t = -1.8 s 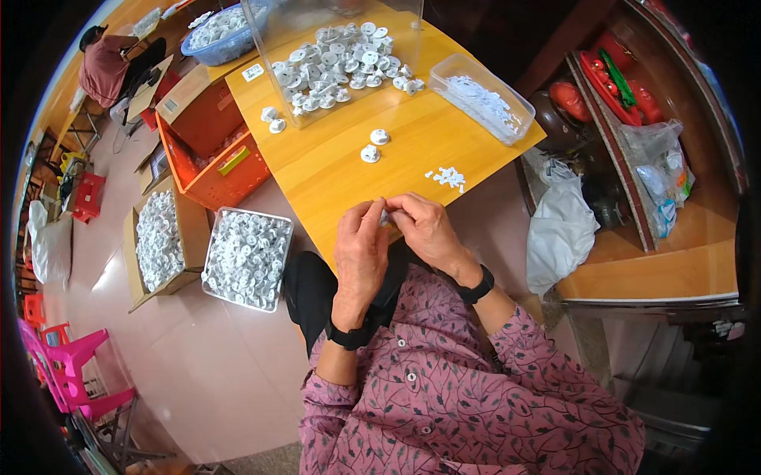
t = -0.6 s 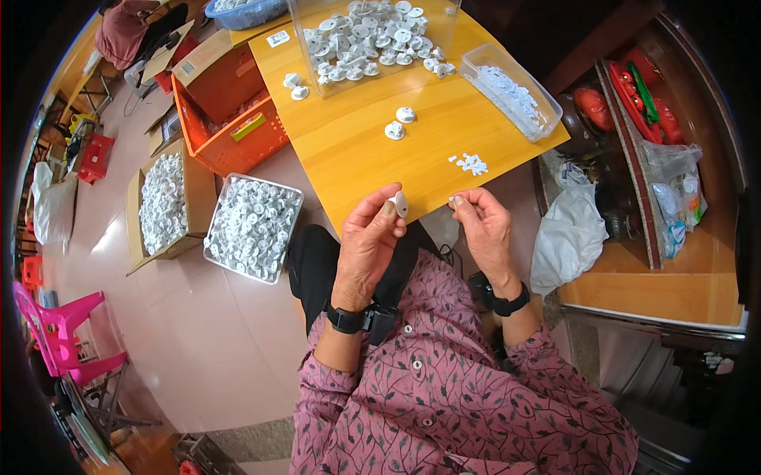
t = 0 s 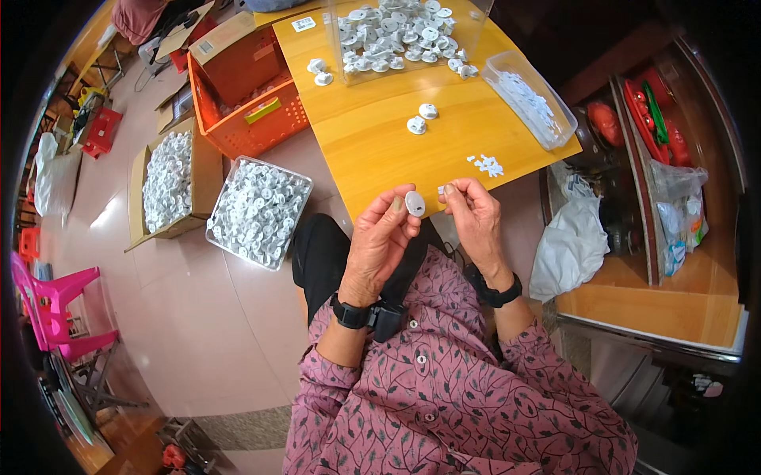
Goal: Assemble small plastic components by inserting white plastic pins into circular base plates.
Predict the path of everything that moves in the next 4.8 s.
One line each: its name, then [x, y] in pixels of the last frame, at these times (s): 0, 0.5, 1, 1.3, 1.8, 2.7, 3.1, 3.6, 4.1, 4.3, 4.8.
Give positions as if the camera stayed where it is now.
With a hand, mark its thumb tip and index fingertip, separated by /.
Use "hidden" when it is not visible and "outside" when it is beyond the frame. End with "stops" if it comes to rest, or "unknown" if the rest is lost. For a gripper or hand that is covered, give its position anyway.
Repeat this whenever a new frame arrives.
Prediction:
white circular base plate: [415, 203] [414, 202] [413, 202] [413, 202] [410, 202] [421, 216] [426, 222] [427, 223] [424, 222] [421, 218] [419, 210]
small white plastic pin: [441, 190] [436, 189] [437, 183] [438, 188] [438, 188] [435, 199] [434, 204] [432, 208] [429, 212] [424, 208] [428, 204]
left hand: [397, 202]/[410, 187] [397, 202]/[409, 187] [397, 203]/[408, 187] [397, 203]/[409, 186] [395, 203]/[406, 187] [413, 213]/[419, 201] [423, 220]/[428, 205] [424, 220]/[425, 211] [416, 214]/[422, 207] [409, 209]/[417, 203] [402, 208]/[413, 195]
right hand: [446, 188]/[447, 191] [443, 185]/[444, 178] [445, 182]/[447, 177] [450, 184]/[451, 177] [456, 196]/[449, 183] [457, 202]/[460, 198] [446, 205]/[449, 202] [444, 214]/[445, 209] [439, 210]/[440, 202] [434, 213]/[436, 201] [436, 209]/[440, 208]

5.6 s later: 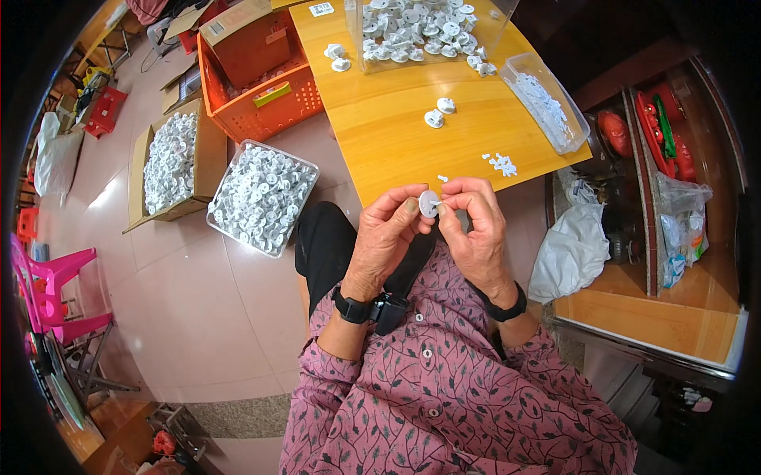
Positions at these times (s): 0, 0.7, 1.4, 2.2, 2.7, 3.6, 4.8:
white circular base plate: [429, 203] [432, 210] [427, 207] [425, 216] [296, 209] hidden hidden
white circular base plate: [434, 119] [434, 119] [434, 119] [434, 119] [434, 119] [434, 119] [436, 148]
left hand: [411, 202]/[425, 189] [420, 208]/[430, 195] [413, 203]/[426, 191] [412, 211]/[424, 199] [289, 208]/[291, 206] [296, 175]/[299, 171] [433, 153]/[432, 142]
right hand: [445, 208]/[451, 206] [449, 209]/[454, 207] [440, 205]/[444, 206] [437, 210]/[438, 209] [440, 221]/[443, 219] [454, 197]/[453, 188] [470, 206]/[470, 202]

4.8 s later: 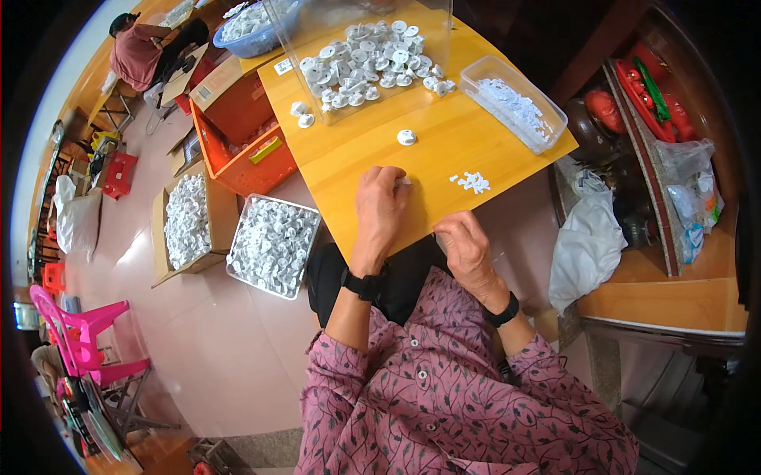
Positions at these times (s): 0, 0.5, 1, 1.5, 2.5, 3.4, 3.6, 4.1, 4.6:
white circular base plate: [403, 182] [406, 218] [410, 230] [409, 233] [400, 238] [392, 240] [375, 244] hidden hidden
left hand: [403, 186]/[399, 175] [392, 222]/[400, 203] [398, 235]/[405, 215] [401, 239]/[407, 219] [395, 240]/[401, 224] [388, 241]/[395, 225] [374, 245]/[379, 228] [280, 256]/[282, 253] [269, 265]/[270, 265]
right hand: [445, 230]/[442, 227] [435, 229]/[438, 217] [424, 228]/[432, 208] [425, 231]/[429, 210] [417, 235]/[424, 231] [408, 235]/[411, 234] [405, 239]/[409, 237] [418, 250]/[423, 248] [427, 241]/[430, 240]

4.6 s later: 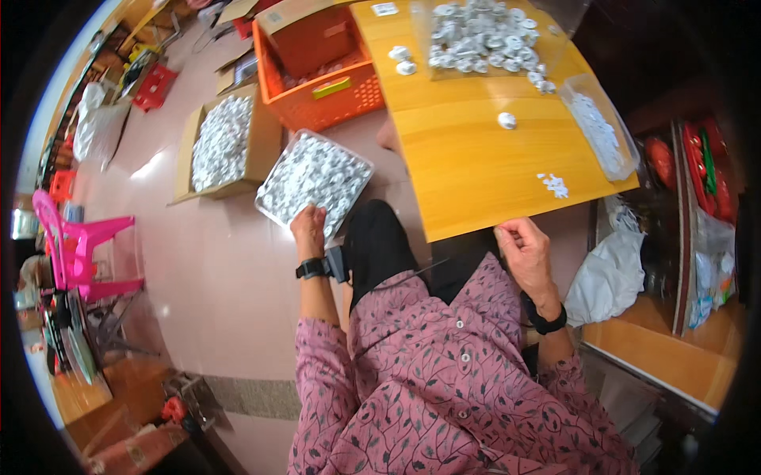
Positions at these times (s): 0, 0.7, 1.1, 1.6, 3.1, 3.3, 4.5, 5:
white circular base plate: [508, 121] hidden hidden [487, 192] [486, 215] [485, 213] hidden [483, 215]
left hand: [308, 207]/[308, 207] [504, 136]/[509, 117] [499, 165]/[503, 157] [481, 198]/[485, 184] [474, 217]/[481, 201] [473, 215]/[482, 201] unknown
right hand: [501, 229]/[503, 229] [541, 202]/[542, 199] [535, 190]/[535, 181] [506, 231]/[510, 212] [514, 202]/[514, 186] [517, 198]/[515, 183] [528, 222]/[524, 205] [527, 221]/[530, 216]

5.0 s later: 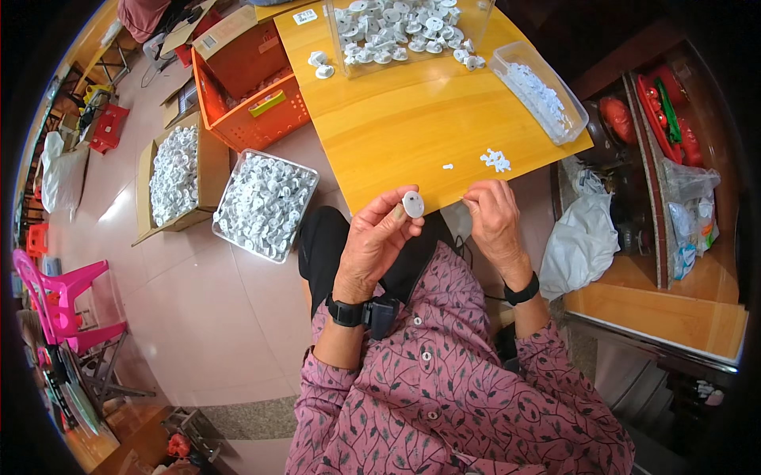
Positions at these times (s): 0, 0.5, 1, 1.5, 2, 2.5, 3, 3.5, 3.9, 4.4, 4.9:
white circular base plate: [413, 204] [429, 218] [431, 220] [419, 210] [416, 207] [416, 207] [417, 208] [417, 209] [414, 210] [405, 212] [289, 218]
small white plastic pin: [449, 192] [442, 203] [437, 203] [433, 207] hidden hidden hidden hidden hidden hidden hidden
left hand: [399, 208]/[412, 189] [419, 219]/[430, 200] [422, 221]/[434, 205] [402, 215]/[417, 194] [402, 215]/[413, 191] [406, 215]/[411, 191] [408, 217]/[410, 192] [413, 219]/[411, 195] [408, 218]/[408, 194] [401, 222]/[401, 198] [290, 223]/[289, 217]
right hand: [470, 200]/[471, 195] [447, 207]/[446, 205] [444, 204]/[449, 199] [441, 208]/[441, 205] [434, 210]/[435, 207] [433, 209]/[433, 206] [432, 209]/[431, 206] [428, 213]/[429, 212] [427, 214]/[425, 214] [414, 213]/[415, 215] [424, 227]/[424, 224]

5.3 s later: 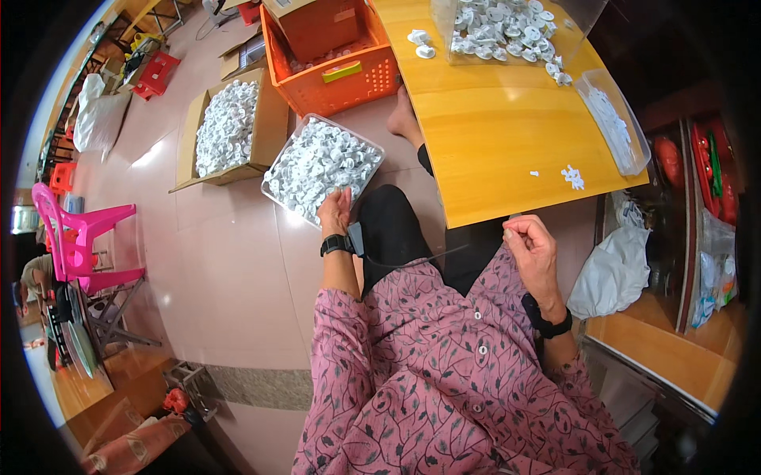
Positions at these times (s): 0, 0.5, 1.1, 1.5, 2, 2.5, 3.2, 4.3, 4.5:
white circular base plate: hidden hidden hidden [399, 218] [404, 221] [380, 206] hidden hidden hidden
left hand: [336, 188]/[336, 187] [343, 194]/[343, 192] [362, 221]/[362, 223] [390, 221]/[391, 225] [409, 219]/[409, 219] [379, 204]/[381, 202] [345, 200]/[347, 200] [359, 203]/[356, 197] [357, 204]/[358, 202]
right hand: [510, 232]/[510, 230] [533, 220]/[534, 216] [476, 263]/[475, 250] [461, 269]/[460, 269] [457, 262]/[453, 263] [447, 267]/[443, 259] [465, 267]/[462, 254] [542, 195]/[543, 186] [541, 188]/[540, 178]

